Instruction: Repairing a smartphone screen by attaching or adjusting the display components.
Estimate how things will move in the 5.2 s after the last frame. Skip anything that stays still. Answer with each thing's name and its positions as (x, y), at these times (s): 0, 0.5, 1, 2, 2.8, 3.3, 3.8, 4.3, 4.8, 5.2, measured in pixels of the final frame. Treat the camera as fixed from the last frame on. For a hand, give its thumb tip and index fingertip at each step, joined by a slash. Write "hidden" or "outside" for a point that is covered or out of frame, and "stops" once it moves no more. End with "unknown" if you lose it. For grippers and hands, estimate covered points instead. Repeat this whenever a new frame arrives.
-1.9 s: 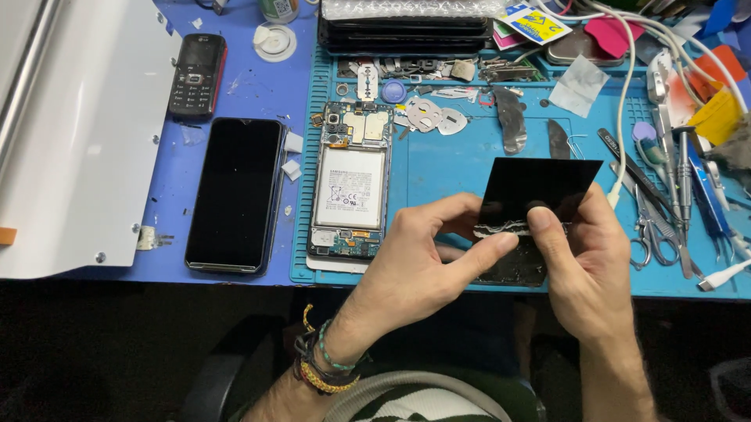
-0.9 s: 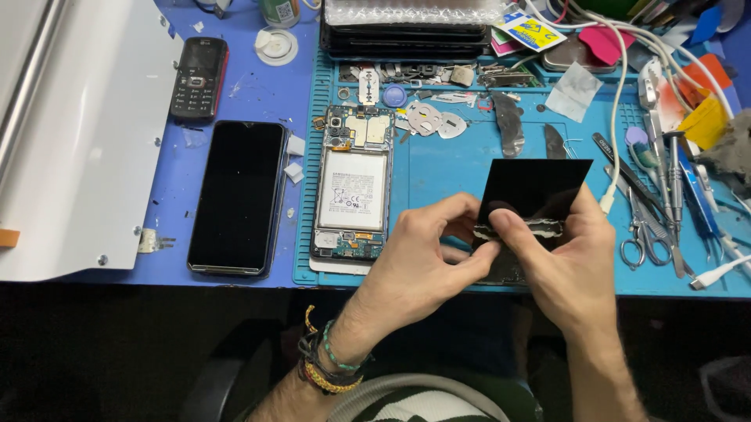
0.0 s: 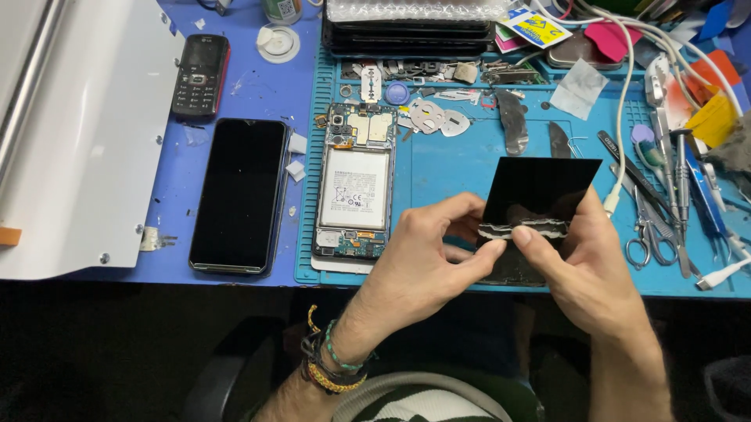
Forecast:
right hand: (522, 239)/(527, 186) (515, 237)/(525, 188) (512, 227)/(522, 193) (554, 219)/(530, 191) (513, 227)/(518, 201) (513, 226)/(517, 204) (527, 220)/(522, 210) (566, 228)/(535, 187) (539, 241)/(532, 209) (528, 237)/(520, 207)

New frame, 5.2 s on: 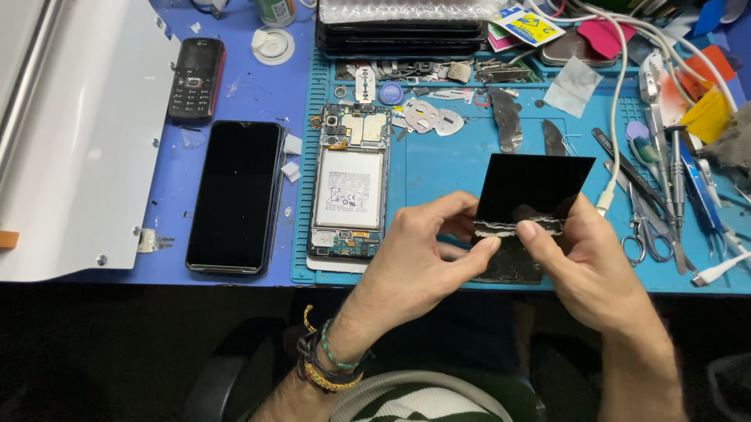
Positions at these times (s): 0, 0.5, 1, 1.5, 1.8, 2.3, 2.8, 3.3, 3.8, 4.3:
right hand: (526, 233)/(518, 203) (518, 228)/(517, 206) (517, 219)/(518, 209) (557, 215)/(554, 185) (520, 225)/(531, 206) (526, 211)/(541, 206) (543, 221)/(547, 207) (553, 228)/(553, 212) (538, 236)/(545, 212) (531, 238)/(524, 210)

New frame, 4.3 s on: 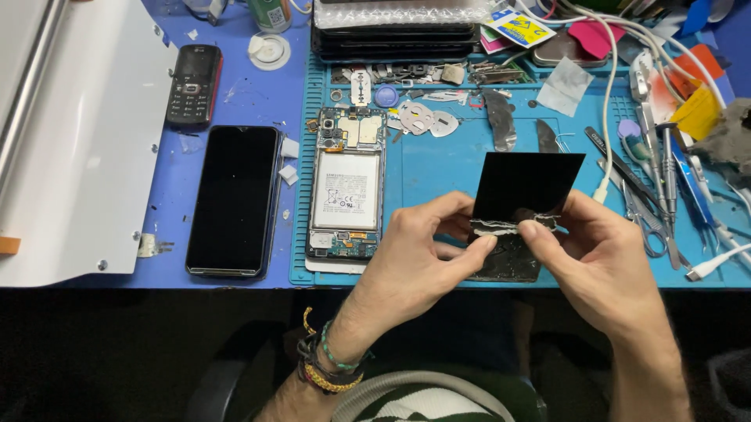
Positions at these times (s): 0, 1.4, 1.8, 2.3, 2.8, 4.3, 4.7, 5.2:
right hand: (527, 236)/(520, 209) (548, 213)/(549, 214) (545, 237)/(539, 222) (542, 234)/(540, 212) (540, 227)/(538, 214) (562, 217)/(561, 206) (552, 237)/(550, 219) (553, 232)/(555, 222)

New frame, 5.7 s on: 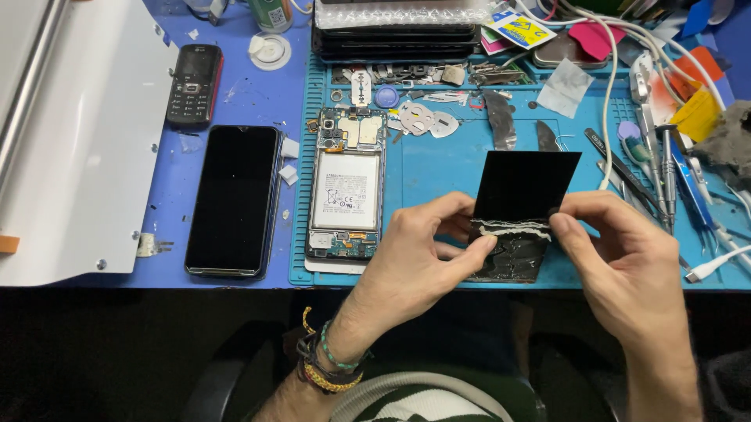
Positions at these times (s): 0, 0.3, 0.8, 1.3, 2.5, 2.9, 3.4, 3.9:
right hand: (555, 228)/(554, 217) (570, 217)/(555, 212) (556, 237)/(556, 226) (552, 227)/(548, 222) (552, 239)/(546, 220) (550, 217)/(547, 210) (559, 216)/(555, 209) (555, 247)/(550, 218)

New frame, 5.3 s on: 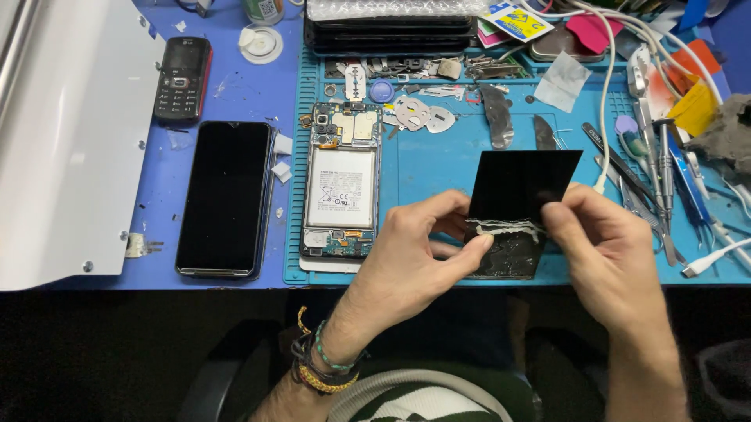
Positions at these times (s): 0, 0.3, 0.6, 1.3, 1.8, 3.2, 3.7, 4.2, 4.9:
right hand: (550, 214)/(542, 219) (537, 236)/(533, 222) (545, 222)/(534, 217) (526, 218)/(525, 210) (545, 219)/(536, 211) (524, 232)/(525, 220) (528, 222)/(526, 215) (525, 219)/(527, 225) (521, 233)/(521, 219)

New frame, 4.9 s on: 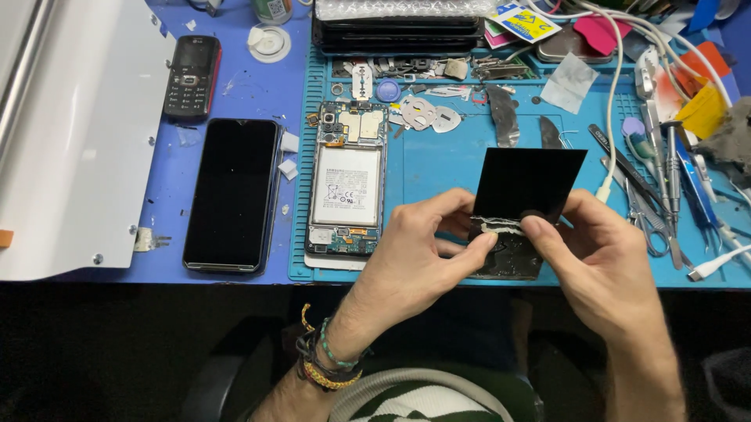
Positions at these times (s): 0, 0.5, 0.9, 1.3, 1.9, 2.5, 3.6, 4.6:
right hand: (528, 232)/(528, 218) (522, 227)/(520, 206) (543, 222)/(534, 206) (521, 246)/(526, 207) (519, 241)/(524, 200) (519, 245)/(527, 208) (517, 243)/(521, 201) (502, 225)/(515, 196)

